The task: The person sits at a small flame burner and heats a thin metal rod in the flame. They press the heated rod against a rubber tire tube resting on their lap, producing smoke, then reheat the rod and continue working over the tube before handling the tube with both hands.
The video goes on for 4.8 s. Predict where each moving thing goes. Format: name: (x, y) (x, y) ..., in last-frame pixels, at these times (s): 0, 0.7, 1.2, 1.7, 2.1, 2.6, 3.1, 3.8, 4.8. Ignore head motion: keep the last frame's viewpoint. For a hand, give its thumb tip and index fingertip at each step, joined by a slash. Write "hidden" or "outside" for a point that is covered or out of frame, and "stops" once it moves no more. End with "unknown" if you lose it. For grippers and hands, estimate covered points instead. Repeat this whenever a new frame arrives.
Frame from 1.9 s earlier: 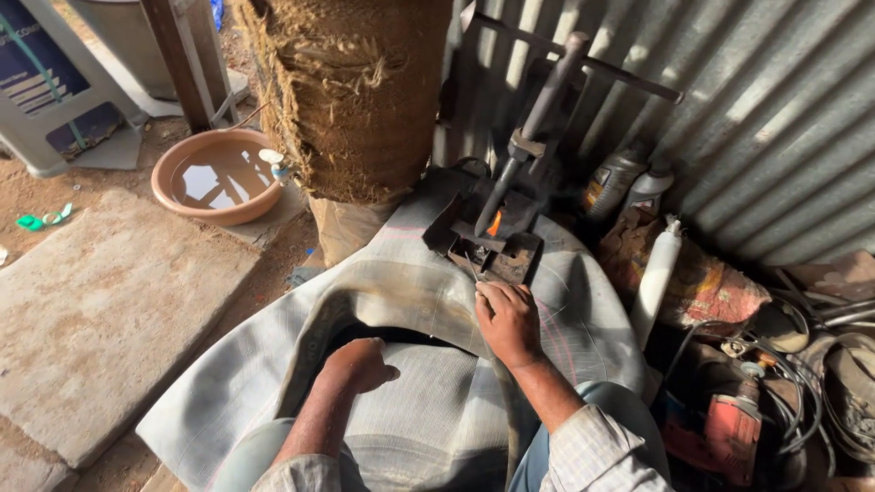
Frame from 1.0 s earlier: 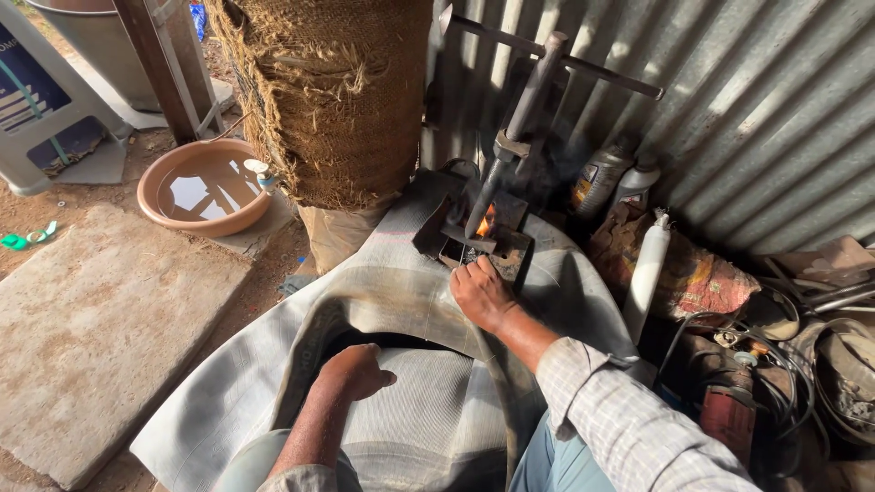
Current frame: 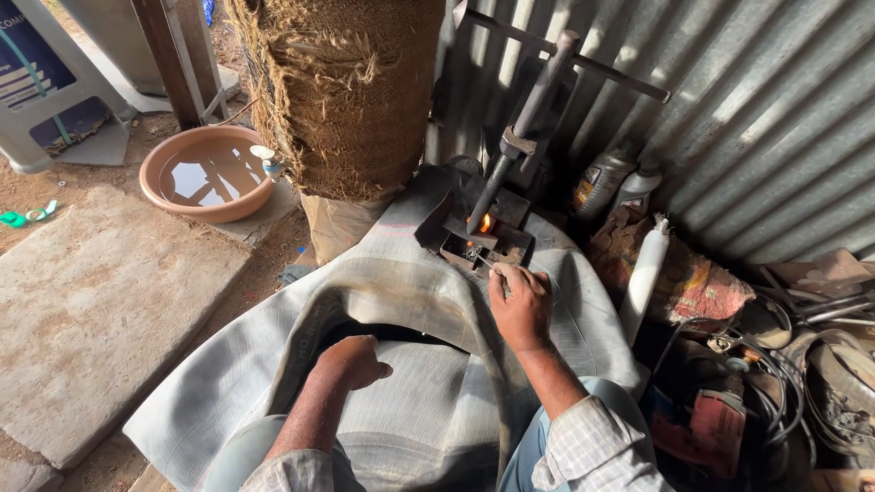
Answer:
thin metal rod: (488, 264) (487, 257) (487, 252) (492, 257) (495, 260) (500, 273) (517, 274) (505, 272) (561, 260)
right hand: (492, 271)/(495, 267) (492, 262)/(496, 256) (496, 261)/(500, 255) (502, 265)/(506, 259) (504, 266)/(508, 260) (523, 287)/(527, 289) (535, 283)/(531, 289) (532, 290)/(531, 298) (574, 294)/(567, 297)

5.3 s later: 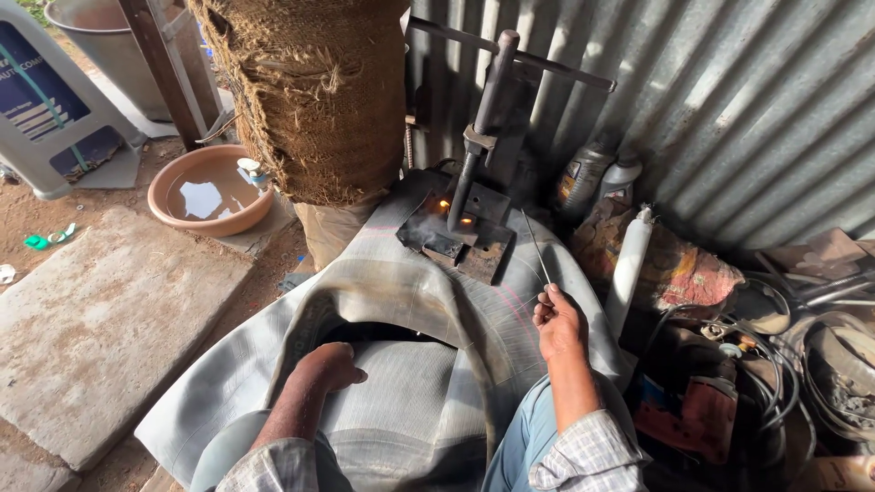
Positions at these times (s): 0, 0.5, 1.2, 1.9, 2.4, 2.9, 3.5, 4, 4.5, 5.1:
thin metal rod: (539, 253) (536, 248) (535, 247) (534, 251) (528, 251) (513, 252) (494, 243) (466, 245) (467, 245) (474, 215)
left hand: (364, 378)/(348, 362) (364, 379)/(348, 365) (364, 379)/(349, 363) (368, 376)/(353, 357) (374, 372)/(361, 348) (391, 369)/(380, 345) (405, 361)/(392, 343) (462, 312)/(449, 271) (467, 349)/(455, 285) (465, 357)/(456, 285)
right hand: (553, 286)/(547, 288) (552, 282)/(545, 284) (552, 282)/(545, 284) (551, 285)/(546, 287) (547, 284)/(542, 286) (541, 251)/(542, 254) (518, 245)/(516, 246) (478, 251)/(483, 246) (476, 257)/(479, 253) (482, 219)/(486, 216)

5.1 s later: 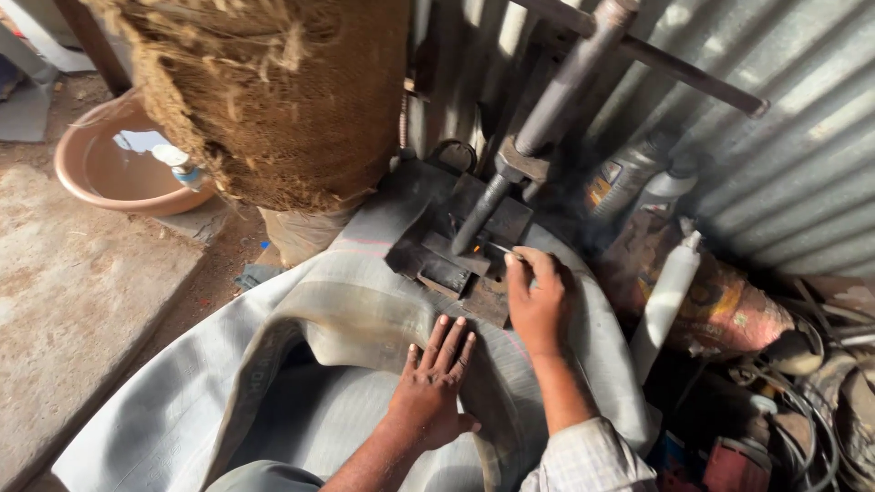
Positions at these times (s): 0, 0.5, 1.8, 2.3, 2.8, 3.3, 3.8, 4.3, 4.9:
thin metal rod: (502, 249) (506, 260) (497, 276) (445, 293) (441, 296) (500, 300) (586, 270) (612, 263) (606, 251)
left hand: (477, 433)/(470, 333) (478, 432)/(468, 333) (477, 385)/(463, 355) (464, 376)/(433, 387) (463, 380)/(425, 393) (460, 375)/(427, 390) (461, 372)/(427, 394) stops
right hand: (512, 256)/(517, 251) (519, 265)/(528, 262) (521, 284)/(526, 283) (457, 305)/(462, 303) (439, 321)/(439, 315) (514, 315)/(519, 303) (607, 286)/(613, 277) (646, 282)/(653, 278) (631, 280)/(640, 273)

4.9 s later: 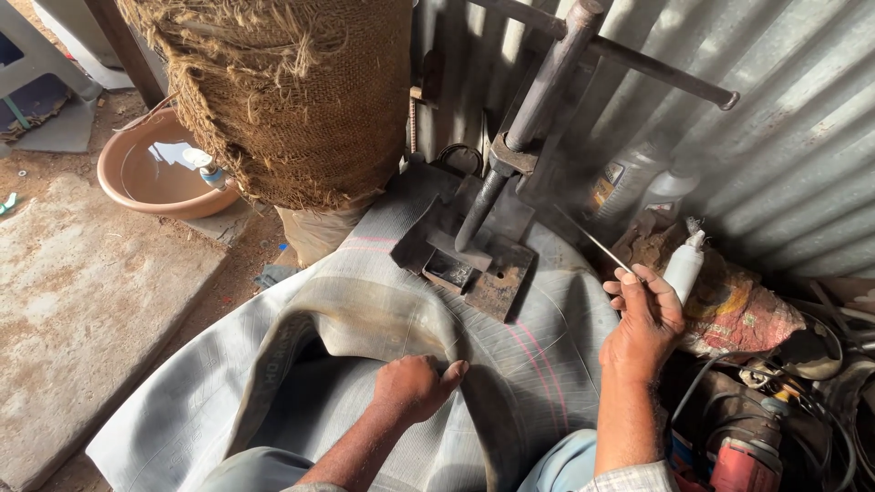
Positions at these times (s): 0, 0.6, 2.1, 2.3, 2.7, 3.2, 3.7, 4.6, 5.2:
thin metal rod: (603, 247) (608, 254) (593, 250) (604, 248) (642, 150) (593, 104) hidden hidden hidden
right hand: (628, 275)/(637, 268) (633, 276)/(635, 265) (633, 274)/(639, 271) (645, 274)/(653, 270) (720, 184)/(733, 178) (624, 94)/(630, 91) (608, 128)/(622, 91) (574, 302)/(571, 293) (568, 302)/(564, 295)

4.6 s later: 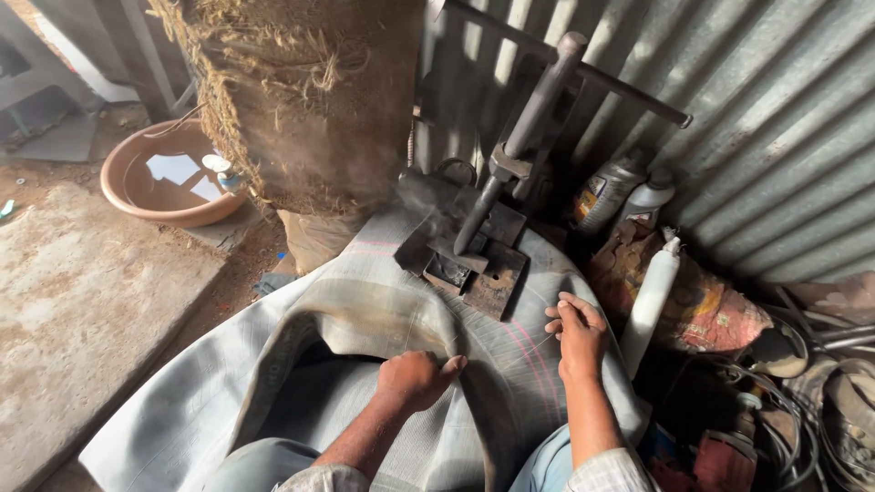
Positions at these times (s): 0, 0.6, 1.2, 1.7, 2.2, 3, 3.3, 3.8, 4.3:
right hand: (562, 302)/(559, 294) (557, 302)/(552, 296) (556, 303)/(551, 297) (551, 307)/(545, 302) (546, 307)/(541, 302) stops

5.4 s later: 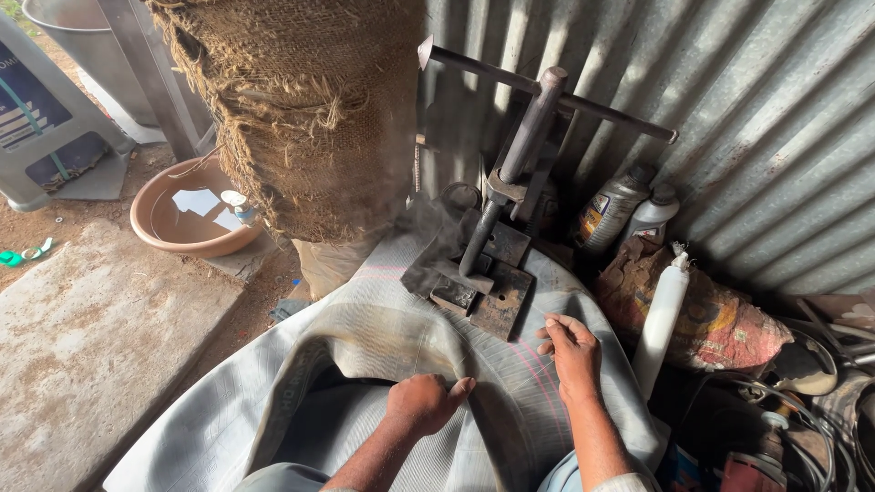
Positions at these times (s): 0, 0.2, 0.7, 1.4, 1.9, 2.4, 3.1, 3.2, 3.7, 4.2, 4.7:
left hand: (473, 384)/(438, 409) (474, 385)/(438, 409) (419, 368)/(383, 312) (423, 379)/(384, 322) stops
right hand: (550, 321)/(544, 316) (549, 321)/(543, 317) (494, 346)/(535, 303) (491, 356)/(534, 310) (492, 356)/(533, 314) (490, 357)/(528, 317) stops

